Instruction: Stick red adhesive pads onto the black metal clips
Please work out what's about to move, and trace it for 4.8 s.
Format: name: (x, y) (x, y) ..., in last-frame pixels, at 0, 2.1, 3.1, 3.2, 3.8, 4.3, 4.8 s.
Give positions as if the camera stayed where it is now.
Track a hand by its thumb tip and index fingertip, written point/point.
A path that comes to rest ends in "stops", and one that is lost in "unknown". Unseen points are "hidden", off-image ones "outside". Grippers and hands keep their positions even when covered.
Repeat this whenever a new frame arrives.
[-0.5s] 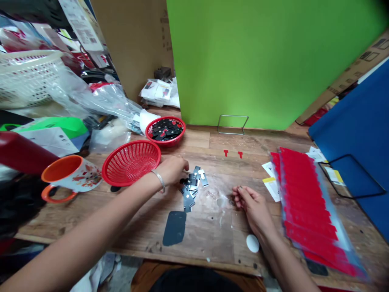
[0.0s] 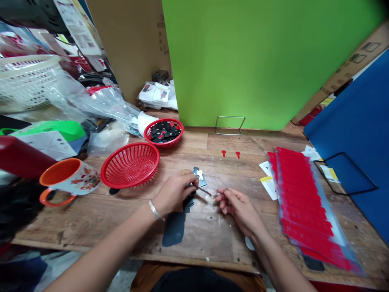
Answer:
black metal clip: (204, 191) (215, 150) (218, 189) stops
red T-shaped adhesive pad: (224, 152) (225, 152) (224, 184) stops
left hand: (195, 187)/(197, 188) (219, 146)/(219, 147) (226, 198)/(224, 185) (226, 199)/(224, 185) (226, 199)/(226, 187) (228, 200)/(228, 186) (227, 191)/(228, 185)
right hand: (225, 192)/(218, 193) (225, 154)/(226, 154) (223, 187)/(229, 185) (224, 187)/(229, 185) (224, 189)/(228, 186) (225, 189)/(228, 187) (228, 190)/(227, 189)

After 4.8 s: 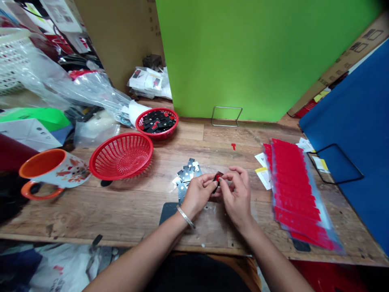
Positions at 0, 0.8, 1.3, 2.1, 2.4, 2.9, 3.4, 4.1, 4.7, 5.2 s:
black metal clip: (217, 180) (219, 181) (219, 180) (154, 107) hidden hidden hidden hidden hidden hidden
black metal clip: hidden hidden hidden hidden hidden (193, 176) (208, 199) (202, 199) (204, 198) (206, 171)
red T-shaped adhesive pad: (218, 176) (220, 176) (220, 174) (154, 105) hidden hidden hidden hidden hidden hidden
left hand: (223, 182)/(223, 176) (225, 183)/(225, 176) (226, 182)/(225, 175) (159, 111)/(158, 107) (184, 152)/(181, 147) (193, 172)/(188, 169) (206, 194)/(204, 186) (203, 204)/(206, 200) (201, 204)/(205, 201) (209, 178)/(208, 178)
right hand: (224, 181)/(222, 180) (224, 176)/(226, 177) (226, 174)/(233, 169) (227, 178)/(222, 181) (228, 180)/(223, 183) (224, 190)/(219, 189) (213, 198)/(210, 203) (213, 209)/(205, 202) (212, 207)/(201, 196) (233, 157)/(230, 156)

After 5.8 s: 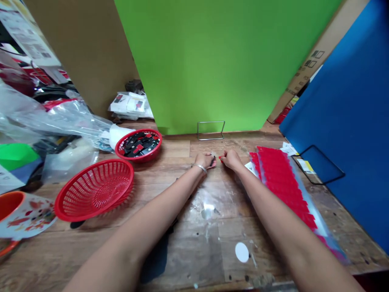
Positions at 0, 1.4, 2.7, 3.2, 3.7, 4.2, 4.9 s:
black metal clip: (213, 159) (209, 180) (204, 206) (205, 204) (206, 204) stops
red T-shaped adhesive pad: (221, 157) (222, 180) (210, 201) (208, 201) (208, 198) stops
left hand: (215, 152)/(216, 153) (214, 188)/(213, 178) (213, 216)/(211, 201) (211, 208)/(211, 198) stops
right hand: (223, 158)/(222, 159) (220, 183)/(226, 180) (210, 206)/(213, 202) (209, 208)/(210, 203) (215, 199)/(213, 199) (213, 200)/(214, 201) (210, 201)/(216, 193)

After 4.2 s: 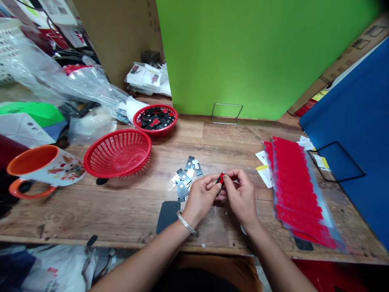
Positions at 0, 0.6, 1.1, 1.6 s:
black metal clip: (220, 182) (221, 181) (194, 162) hidden
red T-shaped adhesive pad: (222, 176) (223, 175) (195, 160) hidden
left hand: (227, 184)/(226, 176) (227, 183)/(226, 177) (199, 165)/(200, 160) (184, 136)/(183, 123)
right hand: (227, 177)/(228, 178) (225, 177)/(229, 171) (235, 177)/(226, 181) (245, 207)/(249, 191)

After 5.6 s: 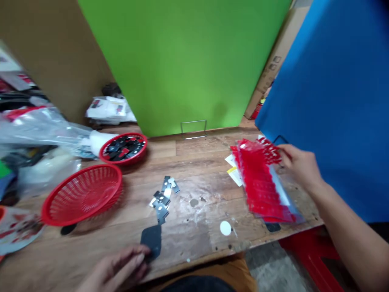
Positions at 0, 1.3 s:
clear sheet of red adhesive pads: (269, 152) (202, 175)
left hand: (143, 249)/(150, 250) (172, 208)/(173, 194)
right hand: (280, 153)/(276, 148) (212, 209)/(206, 198)

